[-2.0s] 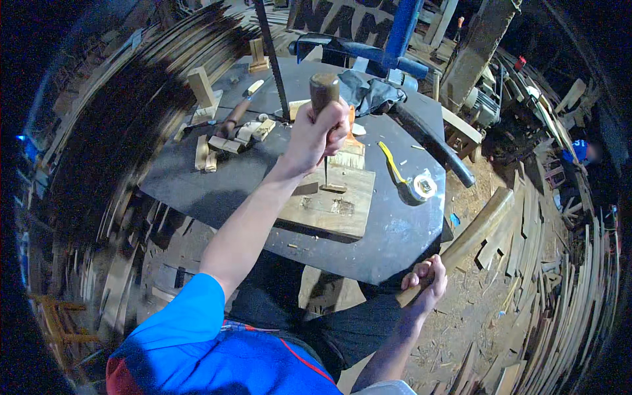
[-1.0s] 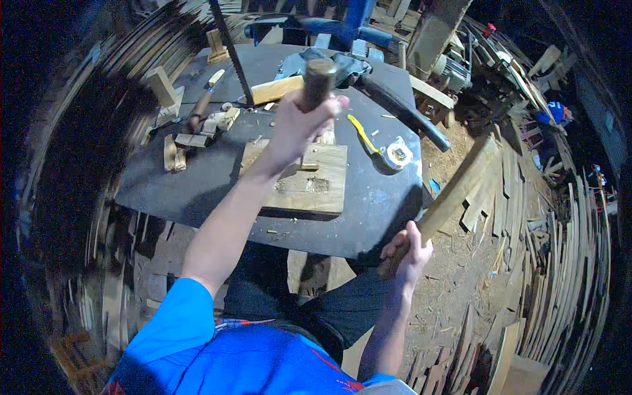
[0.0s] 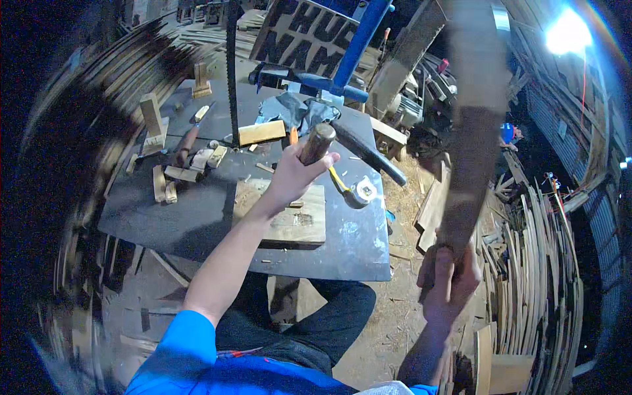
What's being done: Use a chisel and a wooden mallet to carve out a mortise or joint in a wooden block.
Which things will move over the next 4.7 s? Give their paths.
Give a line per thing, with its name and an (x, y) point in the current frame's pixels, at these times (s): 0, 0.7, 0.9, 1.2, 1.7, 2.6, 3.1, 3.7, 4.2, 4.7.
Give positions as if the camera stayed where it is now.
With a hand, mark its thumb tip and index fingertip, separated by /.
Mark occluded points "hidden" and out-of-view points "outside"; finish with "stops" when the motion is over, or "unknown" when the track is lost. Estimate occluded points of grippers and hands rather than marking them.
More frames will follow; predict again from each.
wooden-handled chisel: (304, 163) (307, 162) (306, 163) (304, 163) (303, 168) (300, 170) (302, 171) (300, 176) (298, 170) (302, 168)
long wooden club mallet: (469, 158) (369, 165) (405, 155) (450, 163) (409, 146) (480, 177) (425, 153) (449, 151) (351, 170) (409, 144)
left hand: (335, 161)/(327, 163) (338, 158)/(327, 164) (334, 158)/(323, 163) (330, 159)/(319, 164) (335, 162)/(322, 170) (331, 165)/(325, 166) (334, 166)/(320, 173) (330, 170)/(316, 176) (327, 158)/(315, 166) (329, 164)/(321, 167)
right hand: (432, 249)/(432, 251) (387, 249)/(402, 247) (409, 247)/(416, 247) (439, 239)/(437, 252) (411, 244)/(414, 240) (431, 243)/(428, 241) (396, 245)/(411, 237) (407, 224)/(413, 222) (399, 242)/(414, 227) (418, 238)/(436, 224)

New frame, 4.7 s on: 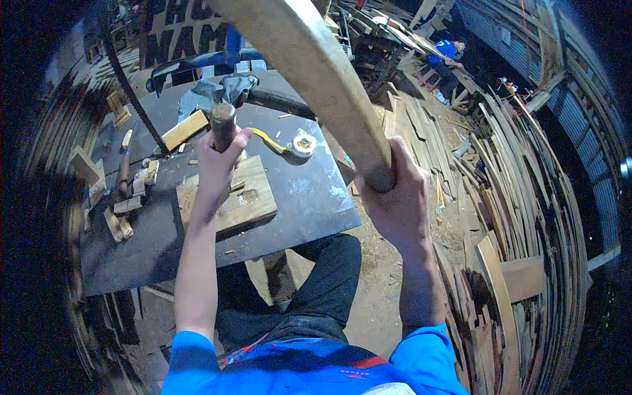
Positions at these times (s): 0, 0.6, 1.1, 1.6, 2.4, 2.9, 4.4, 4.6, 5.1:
wooden-handled chisel: (223, 148) (222, 150) (225, 152) (227, 147) (230, 151) (229, 148) (198, 160) (189, 162) (150, 196)
long wooden club mallet: (316, 79) (309, 87) (295, 79) (266, 109) (302, 95) (280, 115) (293, 216) (280, 222) (285, 222)
left hand: (248, 133)/(241, 139) (248, 135)/(240, 142) (252, 135)/(244, 147) (252, 131)/(244, 138) (256, 134)/(246, 146) (255, 133)/(247, 142) (214, 144)/(211, 147) (206, 148)/(202, 153) (132, 181)/(141, 192)
right hand: (362, 174)/(377, 153) (351, 173)/(372, 158) (340, 165)/(355, 146) (338, 168)/(352, 148) (338, 179)/(357, 160) (351, 180)/(360, 160) (308, 254)/(310, 255) (296, 257)/(306, 257) (305, 245)/(304, 261)

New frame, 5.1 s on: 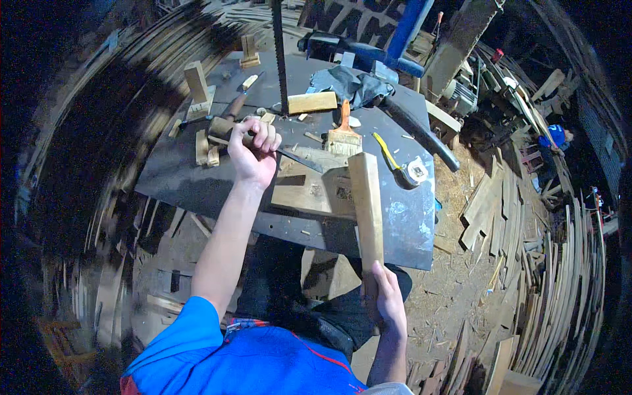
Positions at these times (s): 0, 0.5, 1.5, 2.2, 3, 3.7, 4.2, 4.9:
wooden-handled chisel: (259, 141) (311, 126) (342, 123) (340, 126) (359, 135) (357, 142) (361, 141) (364, 145)
long wooden club mallet: (369, 232) (418, 225) (421, 224) (413, 224) (480, 119) (499, 97) (463, 113) (441, 136)
left hand: (249, 118)/(251, 133) (323, 99)/(315, 117) (365, 109)/(357, 113) (362, 112)/(348, 119) (383, 135)/(373, 134) (381, 142)/(374, 141) (388, 141)/(379, 144) (392, 146)/(381, 150)
right hand: (377, 262)/(365, 275) (409, 258)/(399, 264) (411, 253)/(404, 263) (401, 254)/(399, 262) (459, 219)/(483, 204) (483, 205)/(504, 193) (472, 215)/(495, 206) (454, 235)/(473, 224)

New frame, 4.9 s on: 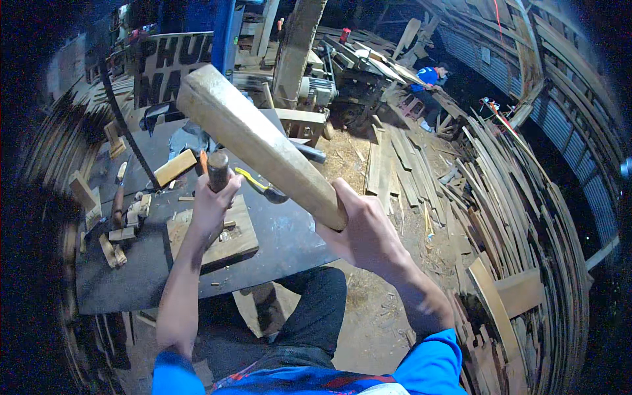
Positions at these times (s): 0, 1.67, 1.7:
long wooden club mallet: (267, 150) (290, 168) (293, 161)
right hand: (322, 224)/(335, 205) (333, 236)/(343, 215) (333, 235)/(344, 215)

